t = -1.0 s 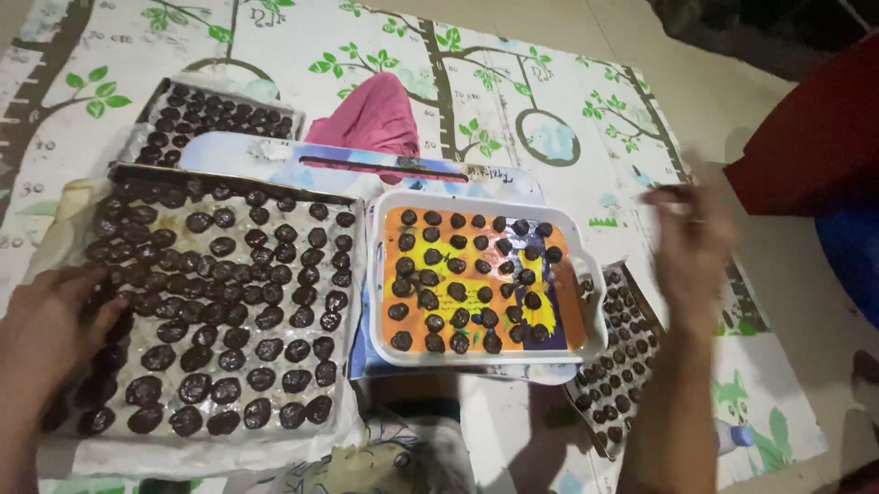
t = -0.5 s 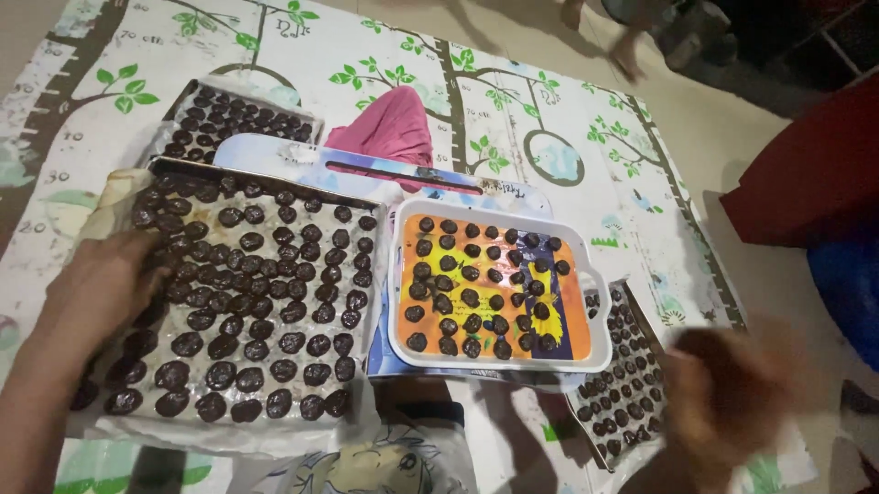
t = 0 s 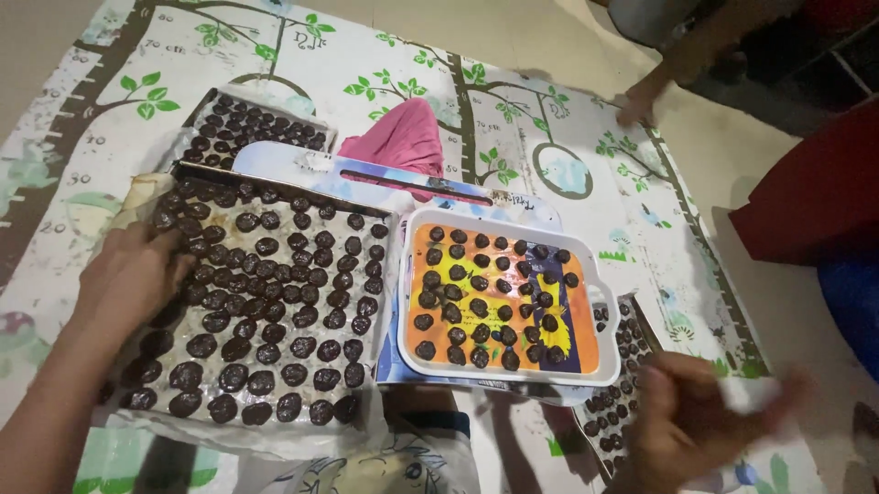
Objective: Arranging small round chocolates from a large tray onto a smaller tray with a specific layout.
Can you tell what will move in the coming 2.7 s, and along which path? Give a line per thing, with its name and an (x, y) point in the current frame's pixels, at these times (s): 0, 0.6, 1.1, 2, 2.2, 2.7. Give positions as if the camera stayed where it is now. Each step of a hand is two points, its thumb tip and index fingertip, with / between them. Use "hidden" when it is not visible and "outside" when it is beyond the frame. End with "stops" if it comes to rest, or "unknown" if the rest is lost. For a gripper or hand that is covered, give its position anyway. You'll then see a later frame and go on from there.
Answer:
left hand: (192, 265)/(177, 251) (179, 255)/(185, 235) (173, 279)/(176, 232) (94, 350)/(89, 321) (100, 350)/(96, 323) (117, 352)/(112, 322)
right hand: (655, 385)/(748, 377) (436, 396)/(423, 360) (415, 398)/(409, 369) (567, 343)/(596, 312) (715, 372)/(767, 376) (691, 342)/(782, 353)

